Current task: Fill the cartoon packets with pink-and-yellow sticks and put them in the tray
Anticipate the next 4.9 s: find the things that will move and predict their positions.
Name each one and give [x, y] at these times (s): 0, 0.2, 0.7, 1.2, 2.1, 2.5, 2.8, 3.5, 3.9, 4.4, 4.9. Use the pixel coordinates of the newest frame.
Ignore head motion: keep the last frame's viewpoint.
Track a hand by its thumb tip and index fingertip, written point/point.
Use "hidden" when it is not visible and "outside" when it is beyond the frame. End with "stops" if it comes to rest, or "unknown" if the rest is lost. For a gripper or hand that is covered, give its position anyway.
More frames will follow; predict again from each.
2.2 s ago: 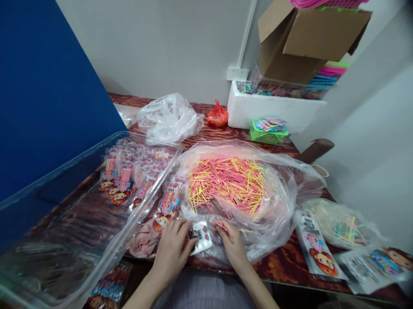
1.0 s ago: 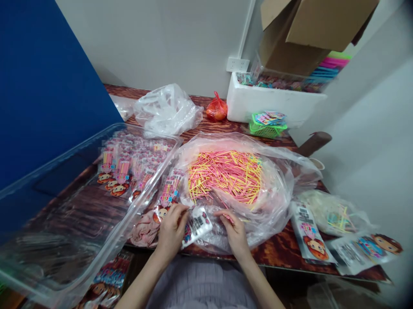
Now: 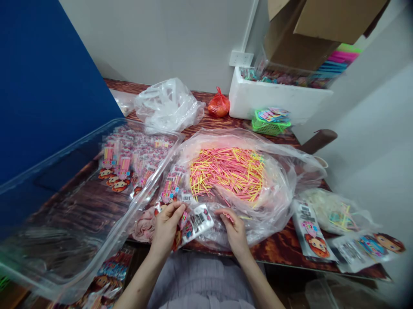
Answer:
cartoon packet: [185, 221] [184, 221] [185, 222] [188, 224] [192, 226] [193, 228] [191, 230] [193, 232] [193, 225] [170, 209] [174, 184]
bunch of pink and yellow sticks: [228, 217] [228, 217] [229, 197] [241, 175] [220, 186] [215, 187] [217, 187] [213, 203] [199, 211] [171, 208] [174, 184]
right hand: [222, 214]/[216, 214] [222, 214]/[215, 215] [227, 197]/[228, 203] [238, 177]/[236, 180] [218, 188]/[217, 182] [213, 183]/[210, 183] [217, 182]/[213, 182] [208, 198]/[207, 199] [207, 202]/[202, 195] [202, 207]/[196, 203] [245, 180]/[241, 183]

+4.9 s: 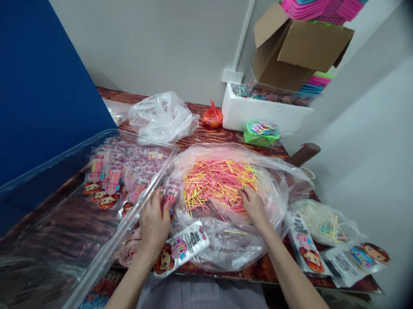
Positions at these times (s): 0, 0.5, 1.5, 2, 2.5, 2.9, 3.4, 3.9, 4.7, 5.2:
cartoon packet: [182, 247] [182, 247] [182, 247] [182, 247] [182, 247] [192, 235] [190, 238] [190, 236] [192, 236] [194, 234]
bunch of pink and yellow sticks: hidden hidden [240, 197] [251, 195] [226, 223] stops
left hand: [169, 203]/[165, 191] [186, 236]/[188, 223] [194, 224]/[198, 210] [200, 225]/[204, 212] [226, 237]/[227, 211] [200, 229]/[200, 213] [191, 226]/[194, 227] [190, 221]/[195, 220] [194, 219]/[197, 221] [195, 219]/[198, 220]
right hand: [240, 194]/[235, 196] [242, 212]/[238, 209] [237, 197]/[239, 204] [245, 193]/[243, 200] [221, 225]/[216, 220] [220, 224]/[215, 229] stops

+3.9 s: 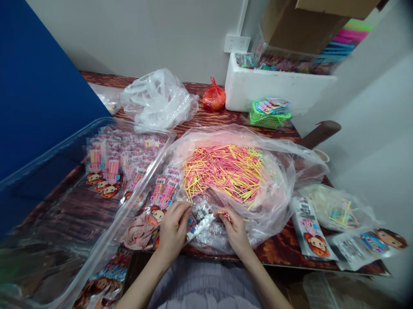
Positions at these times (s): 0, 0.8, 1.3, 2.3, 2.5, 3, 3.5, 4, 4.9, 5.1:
cartoon packet: [192, 221] [193, 222] [194, 220] [195, 219] [192, 221] [175, 214] [166, 191] [165, 189] [161, 200] [161, 200]
bunch of pink and yellow sticks: [225, 215] [224, 216] [226, 214] [209, 192] [194, 218] [176, 212] [166, 190] [165, 188] [161, 198] [161, 198]
bunch of pink and yellow sticks: hidden hidden hidden hidden hidden hidden hidden hidden [238, 166] [228, 196]
left hand: [189, 210]/[194, 208] [193, 207]/[196, 209] [193, 208]/[197, 208] [198, 208]/[200, 206] [194, 207]/[197, 202] [175, 203]/[175, 202] [165, 185]/[165, 188] [165, 184]/[165, 181] [201, 198]/[194, 178] [227, 191]/[214, 167]
right hand: [221, 213]/[215, 217] [220, 214]/[215, 216] [221, 212]/[216, 215] [208, 194]/[207, 182] [203, 199]/[197, 199] [209, 194]/[203, 190] [219, 164]/[222, 165] [218, 166]/[219, 165] [228, 163]/[235, 170] [220, 180]/[221, 189]

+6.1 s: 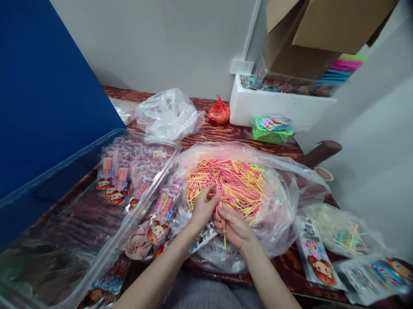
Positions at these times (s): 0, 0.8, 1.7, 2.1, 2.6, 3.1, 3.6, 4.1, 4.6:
cartoon packet: [190, 242] [190, 242] [193, 236] [193, 229] [202, 224] [200, 225] [198, 225] [198, 227] [199, 230]
bunch of pink and yellow sticks: [221, 212] [225, 203] [230, 218] [239, 192] [236, 202] [228, 207] [227, 210] [228, 210] [223, 193]
left hand: [220, 195]/[219, 186] [222, 203]/[226, 192] [198, 234]/[197, 219] [194, 221]/[196, 224] [203, 215]/[205, 219] [196, 217]/[204, 207] [196, 215]/[197, 218] [196, 215]/[197, 218] [198, 217]/[203, 221]

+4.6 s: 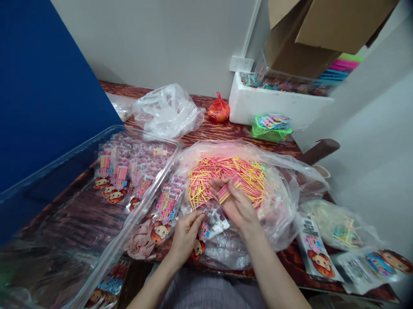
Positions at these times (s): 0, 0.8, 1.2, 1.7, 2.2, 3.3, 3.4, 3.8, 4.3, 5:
cartoon packet: [204, 228] [200, 225] [171, 203] [169, 199] [169, 200] [166, 205] stops
bunch of pink and yellow sticks: [228, 191] [202, 220] [172, 202] [169, 197] [170, 199] [166, 202] stops
bunch of pink and yellow sticks: hidden hidden hidden hidden [248, 180] [232, 225] [233, 227] [234, 228] [258, 197] [250, 178]
left hand: [203, 215]/[207, 219] [197, 214]/[201, 211] [166, 200]/[169, 196] [171, 202]/[168, 189] [178, 206]/[179, 196] [224, 229]/[227, 210] [214, 224]/[216, 210] [206, 218]/[205, 220] [203, 215]/[205, 217] [200, 215]/[206, 211]
right hand: [230, 181]/[225, 183] [208, 208]/[204, 200] [242, 195]/[237, 197] [244, 190]/[241, 189] [246, 183]/[245, 185] [229, 225]/[223, 226] [230, 225]/[224, 230] [230, 226]/[225, 229] [252, 196]/[250, 200] [246, 179]/[243, 182]

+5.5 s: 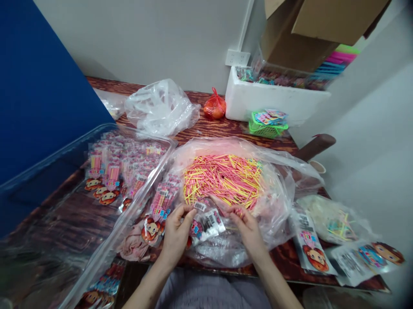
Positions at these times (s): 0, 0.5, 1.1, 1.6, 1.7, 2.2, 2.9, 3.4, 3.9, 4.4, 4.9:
cartoon packet: [196, 226] [198, 231] [198, 237] [195, 233] [195, 233] [205, 238] [201, 232] [196, 229] [194, 237] [195, 237] [197, 236]
bunch of pink and yellow sticks: [237, 212] [233, 225] [234, 227] [234, 226] [234, 226] [240, 202] [205, 226] [200, 226] [197, 237] stops
single pink stick: hidden hidden hidden hidden hidden hidden hidden hidden hidden [237, 195] [256, 189]
left hand: [195, 210]/[194, 217] [199, 216]/[199, 219] [199, 217]/[195, 218] [199, 216]/[196, 214] [198, 215]/[194, 215] [206, 222]/[209, 226] [201, 219]/[206, 217] [205, 231]/[207, 227] [201, 234]/[206, 235] stops
right hand: [230, 212]/[227, 212] [230, 224]/[223, 225] [231, 225]/[224, 225] [231, 225]/[224, 225] [231, 225]/[224, 225] [241, 199]/[241, 197] [224, 206]/[214, 202] [214, 215]/[207, 214] [240, 200]/[237, 199] [239, 194]/[237, 196] [264, 188]/[266, 187]

